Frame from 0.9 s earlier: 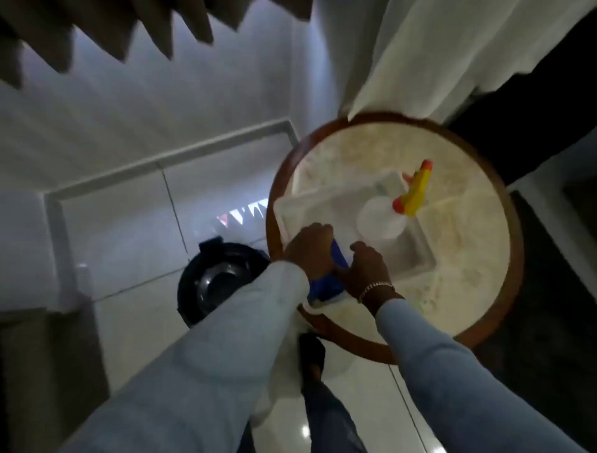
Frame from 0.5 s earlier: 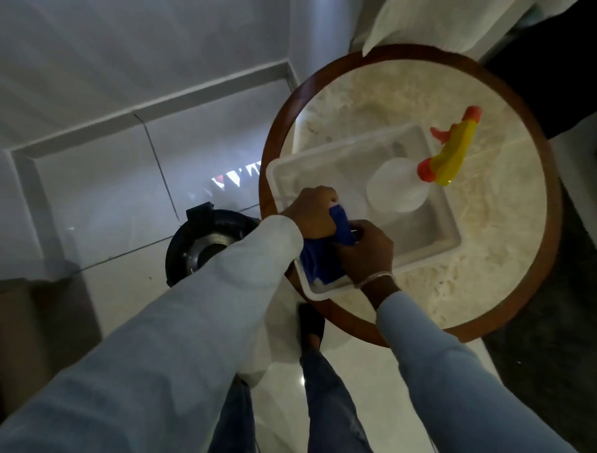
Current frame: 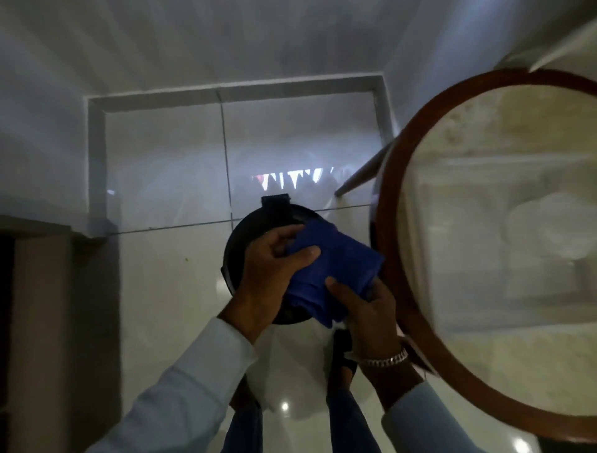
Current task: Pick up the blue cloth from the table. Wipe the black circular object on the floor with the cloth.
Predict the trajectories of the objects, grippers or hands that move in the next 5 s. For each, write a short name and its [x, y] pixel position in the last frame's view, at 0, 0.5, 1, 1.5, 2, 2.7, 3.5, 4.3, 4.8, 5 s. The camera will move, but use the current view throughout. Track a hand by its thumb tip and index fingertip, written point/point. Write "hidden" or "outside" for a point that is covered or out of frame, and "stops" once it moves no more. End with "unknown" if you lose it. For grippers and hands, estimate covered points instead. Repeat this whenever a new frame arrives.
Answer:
folded blue cloth: [330, 271] [309, 245] [308, 269] [306, 273] [309, 261] [291, 258] [266, 276] [266, 255] [267, 265] [273, 269]
left hand: [313, 250]/[307, 228] [271, 297]/[248, 232] [268, 300]/[255, 231] [268, 299]/[256, 230] [269, 297]/[256, 230] [270, 293]/[255, 231] [265, 297]/[249, 250] [271, 274]/[266, 252] [282, 261]/[268, 238] [283, 273]/[277, 245]
right hand: [328, 281]/[341, 259] [313, 242]/[330, 226] [285, 283]/[296, 254] [281, 287]/[294, 259] [290, 270]/[302, 244] [262, 267]/[276, 241] [303, 232]/[306, 216] [300, 239]/[304, 218] [298, 244]/[299, 221] [299, 243]/[300, 221]

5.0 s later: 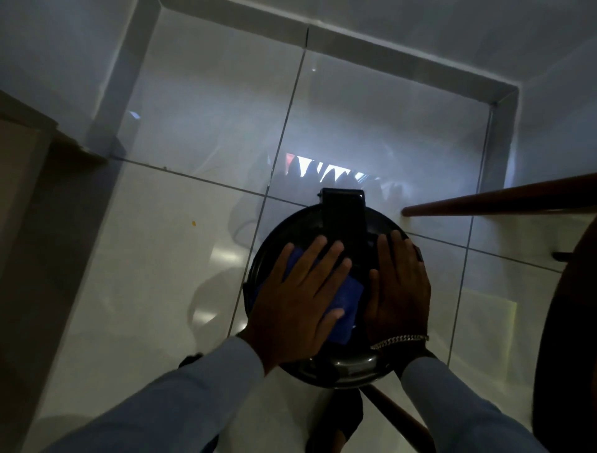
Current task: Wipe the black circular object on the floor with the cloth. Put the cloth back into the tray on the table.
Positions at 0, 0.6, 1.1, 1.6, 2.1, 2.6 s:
folded blue cloth: [322, 295] [308, 316] [329, 217] [334, 295] [554, 445] outside
left hand: [336, 307]/[341, 261] [322, 311]/[313, 268] [349, 195]/[324, 168] [346, 307]/[338, 259] outside/[521, 349] outside
right hand: [374, 271]/[385, 238] [375, 266]/[390, 235] [378, 263]/[394, 234] [378, 264]/[394, 236] outside/[541, 374] outside

